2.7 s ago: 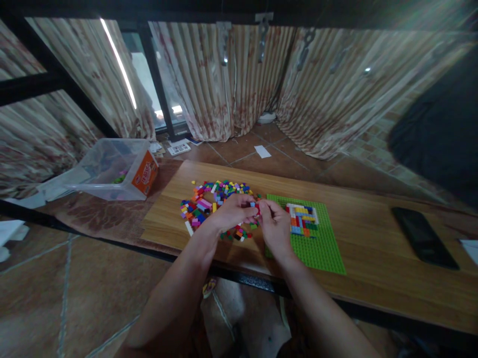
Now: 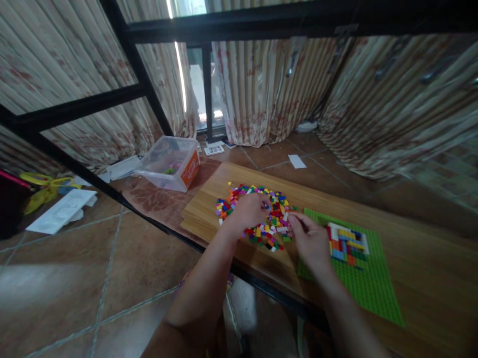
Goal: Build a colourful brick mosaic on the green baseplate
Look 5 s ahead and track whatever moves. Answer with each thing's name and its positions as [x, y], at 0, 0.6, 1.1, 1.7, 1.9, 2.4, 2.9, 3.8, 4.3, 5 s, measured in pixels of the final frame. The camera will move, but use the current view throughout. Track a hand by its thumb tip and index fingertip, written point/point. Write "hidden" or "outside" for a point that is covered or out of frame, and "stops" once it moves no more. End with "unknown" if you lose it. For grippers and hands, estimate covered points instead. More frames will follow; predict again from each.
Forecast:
small orange brick: hidden hidden hidden [327, 219] [340, 225] [368, 234] [361, 234] [282, 228] [296, 225] hidden
light blue brick: hidden hidden hidden hidden hidden hidden hidden hidden [283, 206] [334, 220]
left hand: [266, 212]/[271, 210] [223, 214]/[227, 213] [240, 210]/[239, 210] [330, 225]/[334, 223] [334, 230]/[343, 225] [317, 232]/[326, 230] [318, 236]/[324, 235] [267, 212]/[270, 210] [285, 210]/[282, 210] [340, 227]/[329, 221]
right hand: [290, 217]/[286, 216] [291, 219]/[286, 216] [293, 219]/[287, 215] [335, 223]/[326, 216] [342, 229]/[335, 223] [371, 237]/[365, 233] [362, 237]/[357, 233] [284, 232]/[279, 228] [305, 227]/[297, 222] [338, 223]/[331, 216]

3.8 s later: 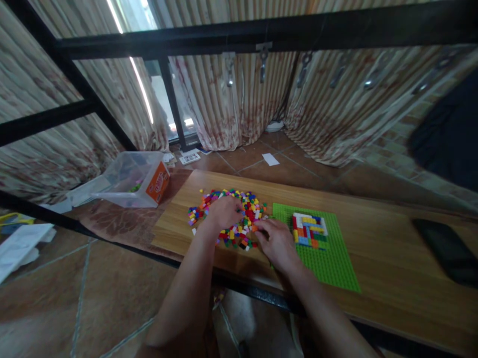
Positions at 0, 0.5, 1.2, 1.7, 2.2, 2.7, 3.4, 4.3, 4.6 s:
small orange brick: [254, 228] [264, 223] hidden hidden hidden hidden hidden hidden hidden
light blue brick: hidden [250, 206] [292, 212] [322, 212] [319, 219] stops
left hand: [239, 215]/[242, 212] [252, 210]/[251, 211] [296, 218]/[289, 214] [289, 212]/[283, 215] [287, 215]/[284, 216] [289, 217]/[285, 218] [288, 219]/[284, 217] [284, 214]/[278, 213] [276, 206]/[271, 205]
right hand: [257, 231]/[252, 228] [271, 223]/[264, 219] [294, 214]/[290, 209] [324, 215]/[321, 212] [322, 221]/[316, 219] [319, 220]/[316, 218] [319, 220]/[316, 218] [316, 216]/[316, 216] [316, 216]/[315, 219]

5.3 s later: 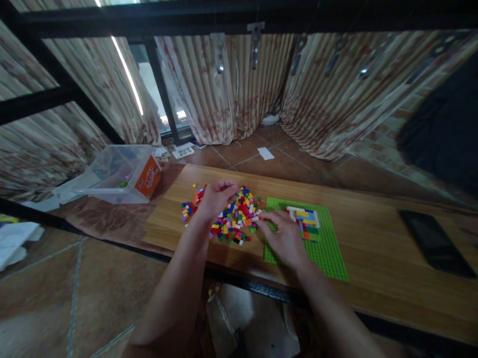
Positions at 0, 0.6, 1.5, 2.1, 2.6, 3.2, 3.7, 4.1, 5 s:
small orange brick: [255, 225] [272, 209] [292, 214] [294, 216] stops
left hand: [242, 187]/[238, 189] [259, 202]/[258, 204] [289, 227]/[293, 211] [288, 227]/[287, 212] [289, 226]/[286, 213] [289, 227]/[289, 211] [290, 227]/[290, 212] [290, 227]/[289, 212] [244, 213]/[247, 214]
right hand: [260, 221]/[257, 219] [271, 212]/[267, 207] [296, 211]/[290, 210] [298, 210]/[292, 207] [294, 211]/[289, 210] [302, 209]/[297, 204] [299, 210]/[295, 205] [299, 210]/[295, 206] [311, 203]/[306, 202]

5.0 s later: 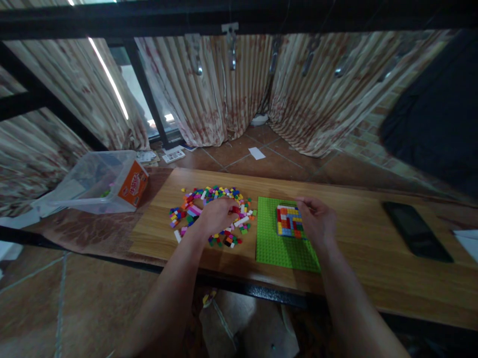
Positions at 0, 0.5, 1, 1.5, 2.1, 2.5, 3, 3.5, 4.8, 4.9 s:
wide red brick: [236, 210] [268, 213] [284, 214] [283, 215] [279, 214] [281, 215] stops
left hand: [234, 215]/[237, 216] [267, 219]/[271, 214] [282, 222]/[286, 210] [280, 220]/[284, 200] [281, 222]/[280, 196] [282, 223]/[281, 198] [216, 215]/[222, 211] [213, 211]/[217, 209] [287, 225]/[286, 210] [287, 226]/[289, 213]
right hand: [299, 201]/[294, 200] [309, 199]/[303, 198] [307, 200]/[301, 199] [287, 209]/[289, 204] [285, 211]/[288, 206] [285, 214]/[288, 208] [294, 209]/[292, 206] [298, 206]/[297, 202] [285, 219]/[282, 217] [285, 220]/[282, 220]

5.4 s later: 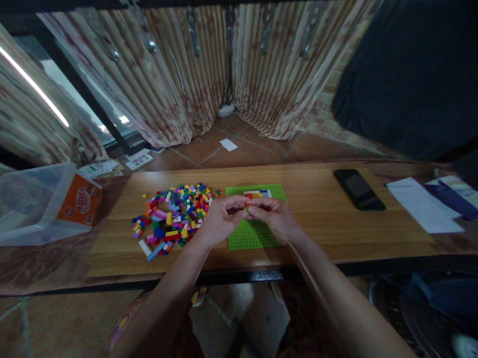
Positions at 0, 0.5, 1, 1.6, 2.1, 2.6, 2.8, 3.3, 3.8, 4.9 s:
flat orange piece: [247, 205] [251, 195] [246, 198] [242, 199] [276, 190] hidden hidden hidden hidden hidden
lime green brick: [245, 210] [246, 199] hidden hidden [242, 202] [229, 198] [212, 197] [198, 208] hidden hidden
left hand: [251, 214]/[253, 204] [251, 205]/[248, 200] [249, 203]/[250, 203] [246, 201]/[246, 207] [242, 199]/[244, 204] [228, 197]/[230, 194] [212, 192]/[215, 192] [203, 212]/[210, 212] [181, 203]/[191, 199] [190, 210]/[192, 209]
right hand: [248, 209]/[246, 208] [252, 201]/[250, 196] [249, 202]/[245, 197] [246, 201]/[240, 202] [277, 188]/[274, 189] [238, 219]/[232, 218] [228, 223]/[221, 223] [220, 223]/[212, 221] [221, 220]/[215, 211] [218, 219]/[211, 212]

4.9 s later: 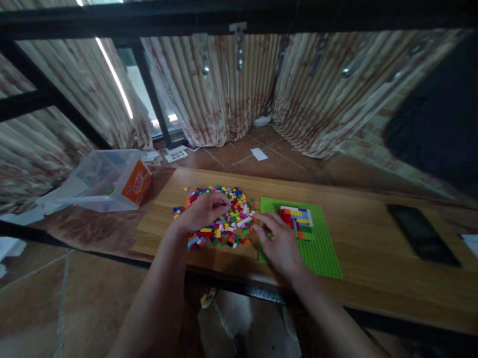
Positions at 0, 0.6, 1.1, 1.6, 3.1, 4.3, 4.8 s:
small purple brick: [228, 207] [280, 219] [314, 220] [300, 218] stops
left hand: [233, 211]/[234, 210] [279, 218]/[279, 214] [281, 223]/[284, 218] [281, 227]/[285, 221] [285, 232]/[290, 219] [205, 217]/[207, 215] [266, 216]/[264, 210]
right hand: [258, 226]/[251, 218] [277, 225]/[272, 219] [315, 223]/[312, 218] [302, 221]/[296, 217] [295, 214]/[300, 205] unknown

